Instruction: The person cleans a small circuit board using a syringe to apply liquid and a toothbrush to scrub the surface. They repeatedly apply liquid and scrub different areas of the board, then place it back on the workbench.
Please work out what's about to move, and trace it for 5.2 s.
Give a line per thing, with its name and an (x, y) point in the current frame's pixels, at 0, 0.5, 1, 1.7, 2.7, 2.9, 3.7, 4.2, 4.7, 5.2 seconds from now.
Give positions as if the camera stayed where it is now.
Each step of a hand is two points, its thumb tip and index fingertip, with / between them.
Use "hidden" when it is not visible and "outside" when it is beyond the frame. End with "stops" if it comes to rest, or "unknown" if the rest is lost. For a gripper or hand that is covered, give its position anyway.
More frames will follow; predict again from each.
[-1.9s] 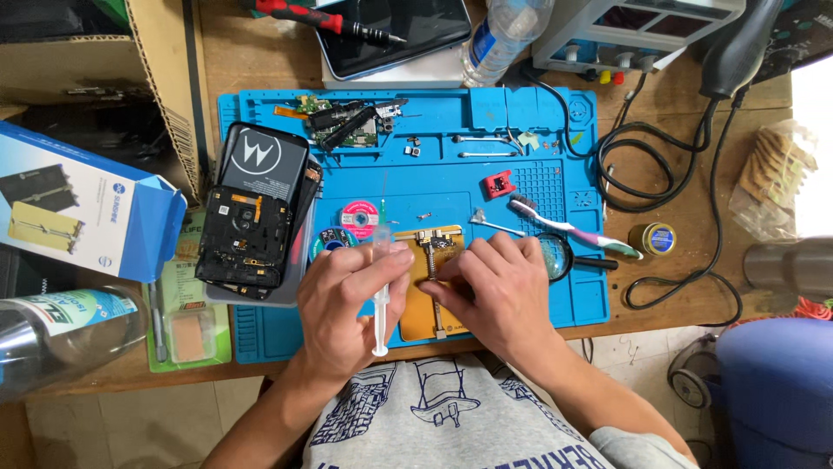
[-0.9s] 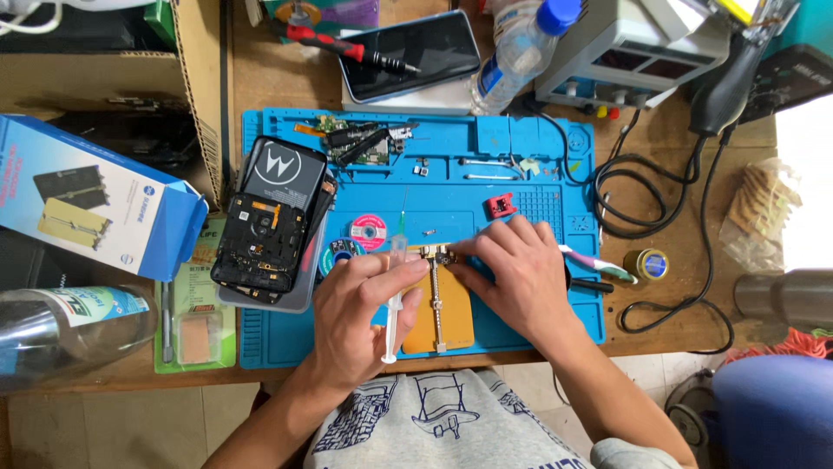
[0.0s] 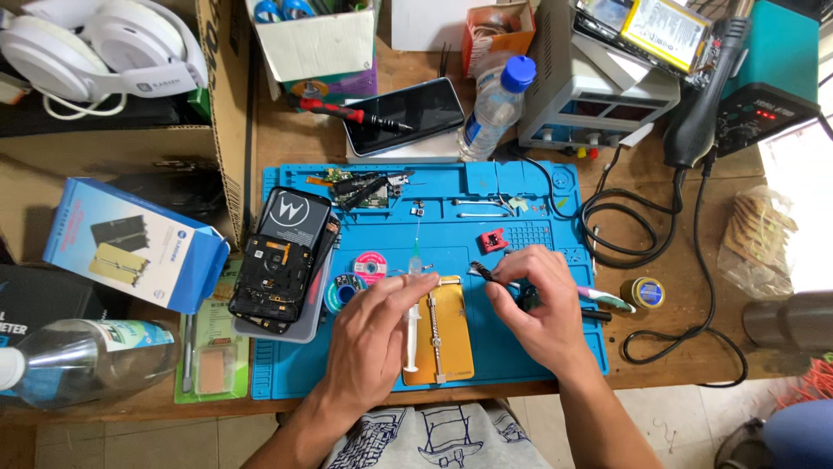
small black circuit board: (483, 272) (441, 322) (428, 329) (417, 328) (424, 319) (431, 321) (433, 318) (432, 324) (434, 328) (430, 322)
clear syringe with green needle hub: (413, 313) (410, 309) (401, 308) (396, 309) (431, 300) (423, 286) (434, 296) (434, 303) (447, 301) (550, 350)
left hand: (400, 308)/(429, 277) (414, 336)/(435, 289) (417, 349)/(431, 307) (420, 357)/(426, 295) (425, 351)/(434, 294) (434, 357)/(439, 301) (437, 356)/(447, 301) (439, 364)/(441, 305) (444, 368)/(444, 308) (441, 369)/(434, 306)
right hand: (488, 284)/(498, 291) (460, 326)/(466, 327) (456, 308)/(452, 312) (438, 308)/(428, 300) (466, 314)/(472, 293) (447, 321)/(438, 305) (554, 295)/(550, 309) (455, 329)/(459, 298) (468, 312)/(471, 296) (567, 360)/(569, 344)

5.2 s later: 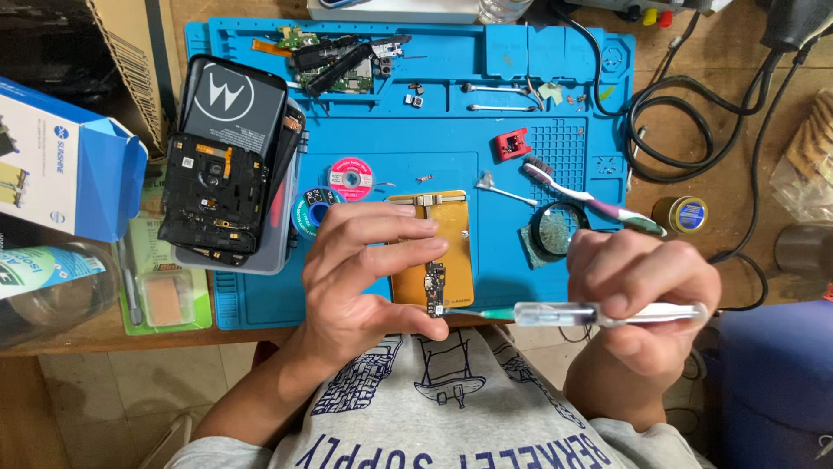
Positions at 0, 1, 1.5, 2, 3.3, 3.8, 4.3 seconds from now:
clear syringe with green needle hub: (592, 314) (581, 307) (576, 296) (572, 270) (579, 289) (579, 278) (526, 200)
right hand: (617, 332)/(619, 306) (597, 315)/(603, 293) (595, 306)/(599, 284) (591, 292)/(595, 273) (602, 301)/(603, 281) (602, 288)/(603, 269) (527, 203)/(539, 192)

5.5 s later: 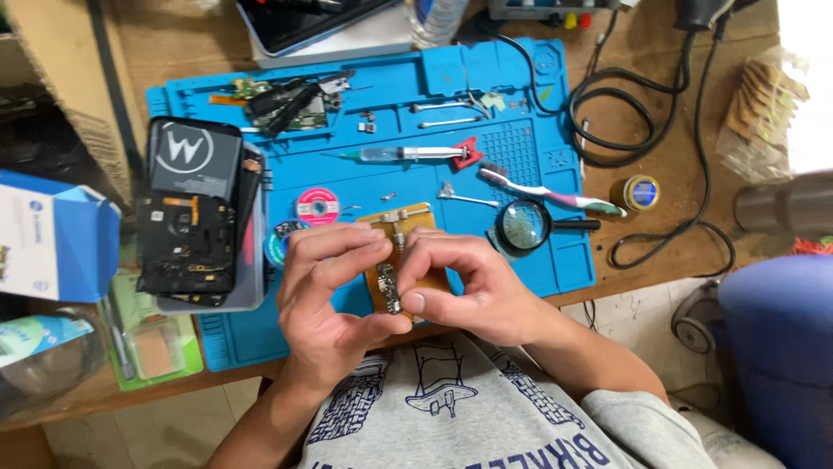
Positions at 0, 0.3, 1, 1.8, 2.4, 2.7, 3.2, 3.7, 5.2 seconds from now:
small black circuit board: (388, 287) (382, 287) (364, 309) (348, 306) (345, 315) (343, 311) (339, 306) (343, 306) (320, 294)
pink and white toothbrush: (551, 197) (551, 197) (542, 253) (439, 307) (434, 281) (433, 289) (421, 288) (425, 286) (524, 184)
left hand: (403, 325)/(380, 249) (409, 321)/(377, 256) (392, 351)/(362, 273) (371, 358)/(351, 275) (371, 352)/(347, 269) (364, 352)/(347, 267) (359, 350)/(341, 267) (356, 347)/(342, 262) (355, 334)/(325, 249)
right hand: (402, 298)/(408, 304) (456, 245)/(452, 241) (554, 252)/(536, 238) (457, 286)/(454, 266) (449, 287)/(439, 259) (452, 281)/(436, 259) (447, 283)/(435, 258) (455, 277)/(441, 252) (534, 187)/(544, 173)

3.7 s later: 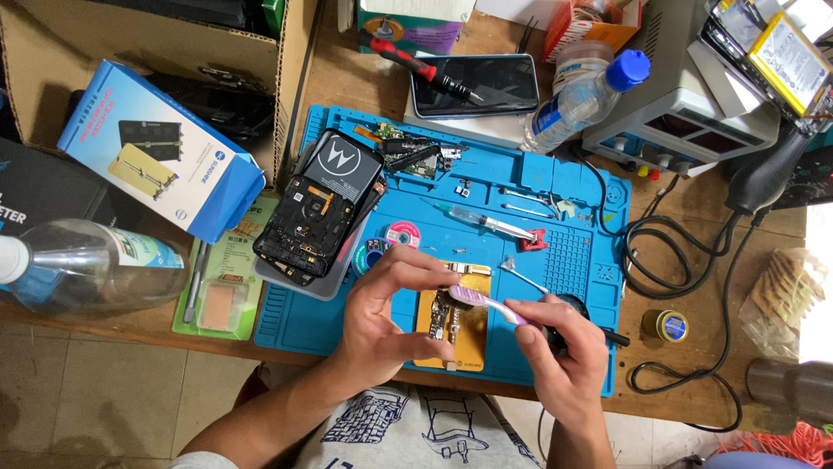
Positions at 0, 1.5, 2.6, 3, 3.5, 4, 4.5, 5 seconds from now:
small black circuit board: (441, 315) (421, 300) (444, 306) (456, 318) (459, 322) stops
pink and white toothbrush: (523, 320) (610, 275) (585, 250) stops
white cotton swab: (526, 279) (526, 279) (542, 287) (541, 356) (483, 334) (484, 347) (496, 320) (491, 315)
left hand: (446, 352)/(449, 281) (444, 342)/(431, 268) (465, 350)/(454, 277) (472, 367)/(468, 288) (471, 373)/(469, 294) stops
right hand: (520, 331)/(510, 308) (597, 283)/(609, 275) (536, 288)/(550, 281) (530, 369)/(550, 357) (474, 341)/(481, 329) (485, 341)/(488, 328) (485, 328)/(493, 322) (487, 313)/(488, 304)

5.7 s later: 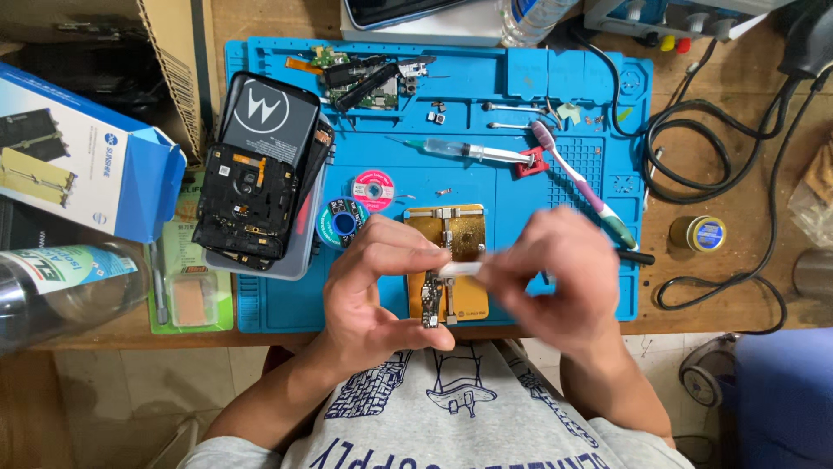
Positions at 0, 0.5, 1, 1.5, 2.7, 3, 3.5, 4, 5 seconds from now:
white cotton swab: (482, 268) (464, 313) (464, 304) (465, 316) (464, 280) (474, 261) (476, 266) (466, 306) (485, 253)
left hand: (452, 353)/(442, 262) (453, 349)/(442, 258) (453, 355)/(442, 259) (448, 354)/(437, 258) (455, 344)/(440, 252) (449, 337)/(436, 256) (449, 336)/(436, 252) (446, 337)/(434, 255) (446, 349)/(431, 266)
right hand: (475, 277)/(481, 283) (469, 296)/(473, 295) (467, 292)/(470, 296) (474, 311)/(472, 303) (466, 288)/(466, 282) (469, 276)/(480, 275) (476, 265)/(487, 260) (477, 276)/(504, 292) (499, 257)/(513, 273)

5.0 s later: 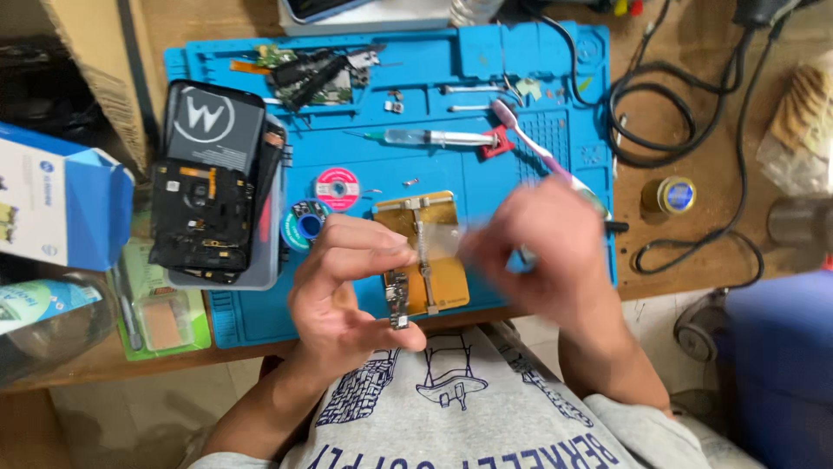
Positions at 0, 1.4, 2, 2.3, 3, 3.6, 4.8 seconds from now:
small black circuit board: (397, 297) (360, 296) (359, 293) (361, 289) (351, 278) (373, 290) (357, 299)
clear syringe with green needle hub: (427, 137) (427, 137) (427, 137) (427, 137) (427, 137) (427, 137) (514, 197)
pink and white toothbrush: (547, 158) (476, 251) (483, 269) (597, 171) (576, 156) stops
white cotton swab: (458, 240) (491, 204) stops
left hand: (421, 342)/(399, 260) (378, 335)/(363, 248) (375, 343)/(363, 253) (374, 326)/(364, 246) (359, 327)/(363, 232) (409, 323)/(361, 263) (375, 340)/(355, 259)
right hand: (469, 243)/(485, 257) (503, 260)/(487, 244) (513, 262)/(492, 249) (598, 201)/(602, 181) (542, 213)/(564, 168) (541, 201)/(566, 159) (524, 210)/(522, 194)

